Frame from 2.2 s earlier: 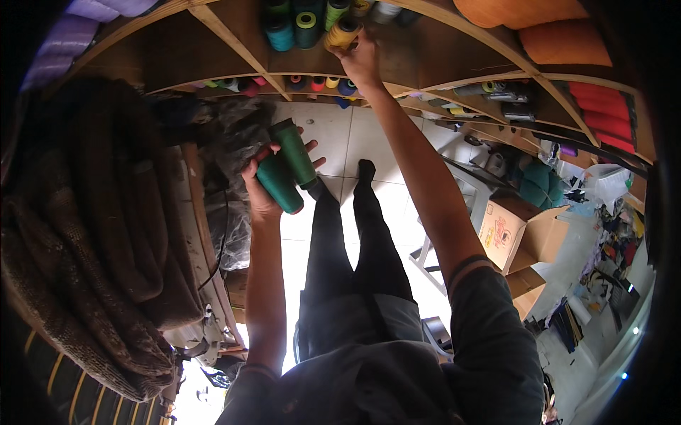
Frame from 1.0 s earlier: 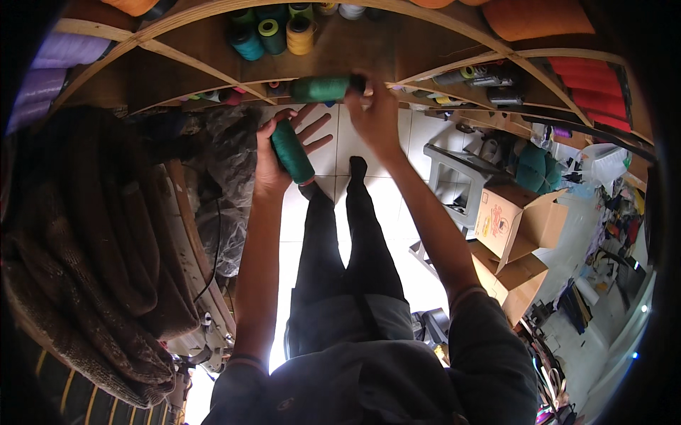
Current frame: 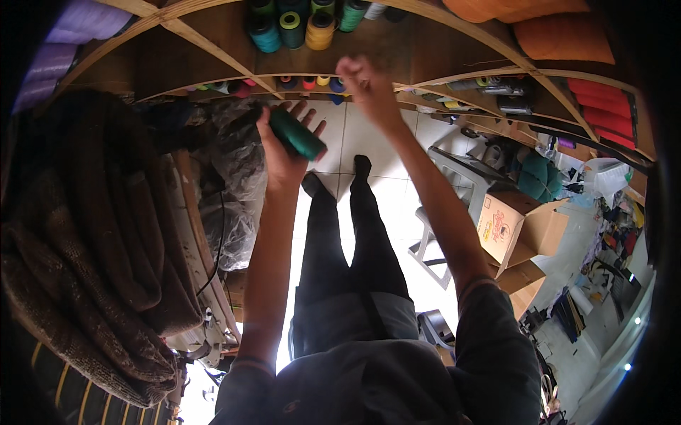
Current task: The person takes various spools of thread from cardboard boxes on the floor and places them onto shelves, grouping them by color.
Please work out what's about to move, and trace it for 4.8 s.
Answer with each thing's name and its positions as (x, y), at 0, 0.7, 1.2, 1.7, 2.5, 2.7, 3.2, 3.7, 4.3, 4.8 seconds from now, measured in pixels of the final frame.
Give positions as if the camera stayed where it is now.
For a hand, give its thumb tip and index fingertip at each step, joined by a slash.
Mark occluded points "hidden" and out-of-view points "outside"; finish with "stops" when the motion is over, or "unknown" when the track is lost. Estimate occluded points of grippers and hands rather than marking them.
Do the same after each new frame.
teal green thread spool with red core: (296, 134) (332, 86) (370, 42) (349, 32) (380, 46) (380, 46) hidden hidden hidden hidden
left hand: (264, 110)/(291, 103) (288, 82)/(319, 74) (319, 103)/(332, 92) (306, 130)/(321, 119) (456, 199)/(455, 208) (504, 250)/(502, 251) (517, 294)/(512, 294) (505, 287)/(500, 286) (467, 235)/(471, 221) (464, 239)/(464, 228)
right hand: (335, 75)/(344, 64) (331, 98)/(342, 82) (354, 41)/(372, 31) (332, 33)/(355, 24) (528, 262)/(526, 242) (525, 300)/(526, 285) (491, 347)/(491, 337) (483, 345)/(482, 336) (469, 278)/(466, 280) (463, 278)/(460, 281)

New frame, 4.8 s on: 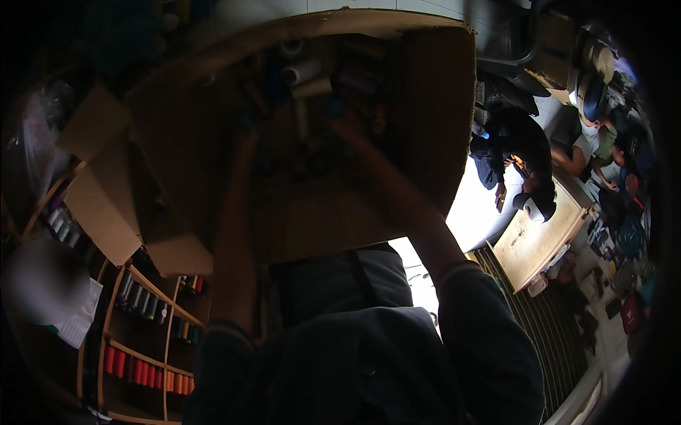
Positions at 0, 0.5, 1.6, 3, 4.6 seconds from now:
large beige thread spool: hidden hidden hidden (164, 162) (175, 149)
cream thread spool with green core: hidden hidden hidden (155, 169) (160, 155)
turquoise thread spool: (247, 121) (266, 139) (262, 149) (259, 153) (284, 163)
turquoise thread spool: (335, 107) (335, 80) (390, 157) (330, 133) (330, 133)
left hand: (256, 118)/(245, 110) (272, 149)/(261, 132) (272, 160)/(258, 153) (274, 143)/(267, 150) (177, 149)/(165, 150)
right hand: (319, 114)/(336, 97) (332, 93)/(332, 71) (366, 156)/(374, 146) (299, 112)/(297, 97) (178, 155)/(186, 130)

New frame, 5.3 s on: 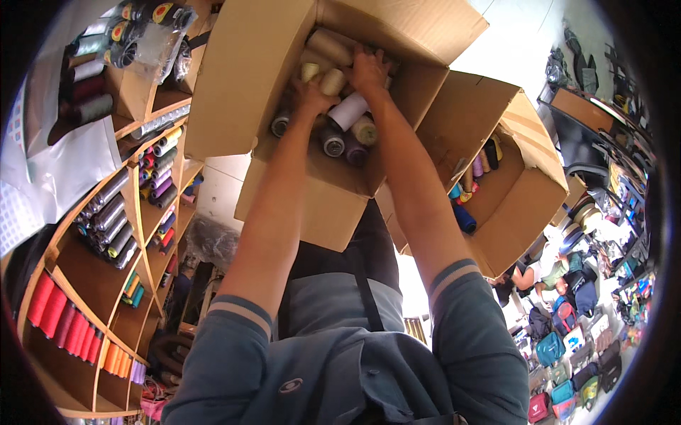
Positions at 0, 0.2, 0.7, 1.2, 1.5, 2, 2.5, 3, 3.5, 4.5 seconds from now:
tan thread spool with dark core: (331, 47) (338, 44) (369, 55) (397, 171) (309, 277) (226, 316) (169, 295) (120, 258) (118, 255) (119, 251)
large beige thread spool: (332, 83) (333, 79) (331, 94) (286, 271) (263, 358) (231, 372) (180, 331) (162, 296) (157, 292) (115, 257)
cream thread spool with green core: (311, 72) (308, 71) (307, 91) (321, 266) (277, 353) (240, 371) (192, 329) (174, 297) (171, 296) (157, 282)
left hand: (338, 102)/(318, 73) (342, 97)/(318, 71) (346, 96)/(331, 90) (275, 271)/(294, 208) (261, 356)/(255, 320) (233, 368)/(223, 348) (180, 327)/(178, 310) (163, 294)/(165, 277) (157, 288)/(162, 273) (166, 275)/(157, 270)
right hand: (343, 69)/(357, 44) (345, 64)/(364, 43) (374, 42)/(394, 34) (406, 123)/(372, 134) (285, 272)/(276, 262) (205, 320)/(207, 312) (162, 308)/(154, 292) (121, 272)/(111, 261) (119, 270)/(116, 262) (118, 245)/(110, 241)

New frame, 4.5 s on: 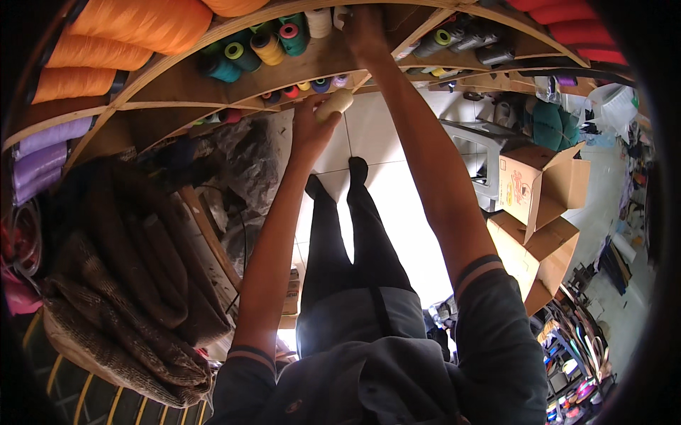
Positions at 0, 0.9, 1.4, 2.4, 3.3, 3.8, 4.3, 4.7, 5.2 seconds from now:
large beige thread spool: (343, 17) (359, 18) stops
cream thread spool with green core: (334, 104) (322, 34) (313, 40) stops
left hand: (338, 115)/(327, 96) (321, 45)/(317, 14) (355, 142)/(356, 125) (523, 221)/(522, 221) (495, 185)/(495, 179) (509, 189)/(508, 186) (521, 190)/(520, 186) (526, 187)/(526, 182) (549, 197)/(551, 186)
right hand: (345, 21)/(350, 7) (375, 115)/(374, 94) (424, 202)/(433, 186) (524, 276)/(531, 275) (517, 272)/(520, 272) (513, 276)/(517, 274) (515, 277)/(519, 275) (515, 276)/(518, 273) (519, 271)/(524, 272)

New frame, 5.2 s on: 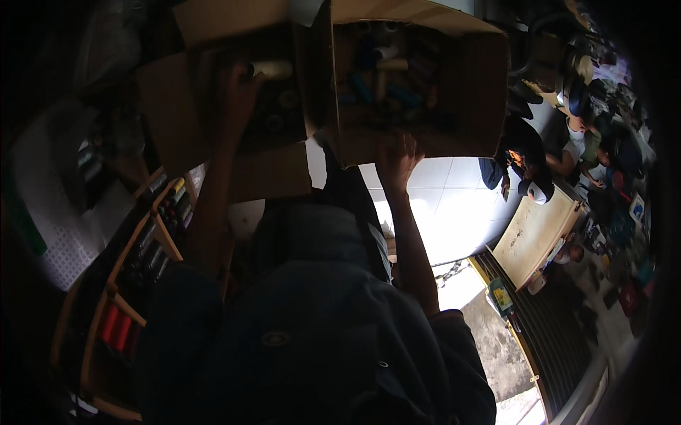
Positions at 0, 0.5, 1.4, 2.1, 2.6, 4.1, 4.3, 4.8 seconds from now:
cream thread spool with dark core: (271, 70) (298, 116) (295, 248) (266, 314) (236, 323) (183, 299) hidden hidden
light brown thread spool: hidden hidden (280, 264) (272, 332) (248, 330) (187, 308) stops
left hand: (263, 76)/(247, 67) (279, 137)/(258, 133) (293, 247)/(278, 249) (274, 331)/(264, 330) (254, 320)/(241, 330) (191, 300)/(179, 307) (186, 295)/(176, 300) (187, 289)/(178, 292)
right hand: (383, 143)/(392, 128) (360, 134)/(378, 102) (311, 261)/(272, 252) (263, 322)/(258, 312) (237, 330)/(233, 323) (194, 299)/(186, 300) (199, 286)/(192, 284) (203, 285)/(193, 284)

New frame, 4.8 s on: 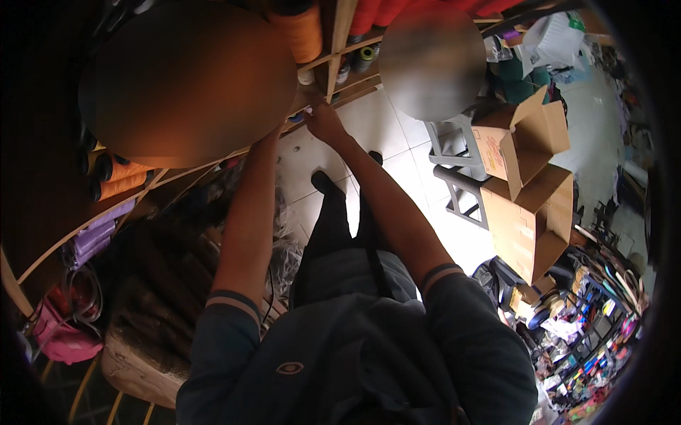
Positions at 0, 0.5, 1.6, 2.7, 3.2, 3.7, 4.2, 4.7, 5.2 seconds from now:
turquoise thread spool: hidden hidden hidden (499, 191) (493, 189) (500, 192) (512, 211) (500, 218) (513, 235)
turquoise thread spool: (510, 221) (510, 221) (510, 221) (510, 221) (510, 221) (510, 221) (507, 227) (504, 234) (517, 249)
light blue thread spool: hidden hidden hidden (485, 182) (485, 182) (485, 182) (485, 182) (481, 186) (503, 195)
left hand: (297, 89)/(280, 73) (351, 148)/(345, 138) (520, 224)/(529, 221) (489, 167)/(493, 148) (480, 155)/(482, 142) (490, 160)/(489, 141) (550, 179)/(552, 173) (477, 186)/(480, 180) (504, 200)/(499, 189)
right hand: (306, 114)/(305, 97) (440, 182)/(449, 169) (520, 259)/(531, 255) (493, 202)/(492, 195) (485, 193)/(485, 188) (491, 194)/(498, 187) (513, 208)/(515, 200) (502, 220)/(502, 218) (519, 235)/(510, 233)

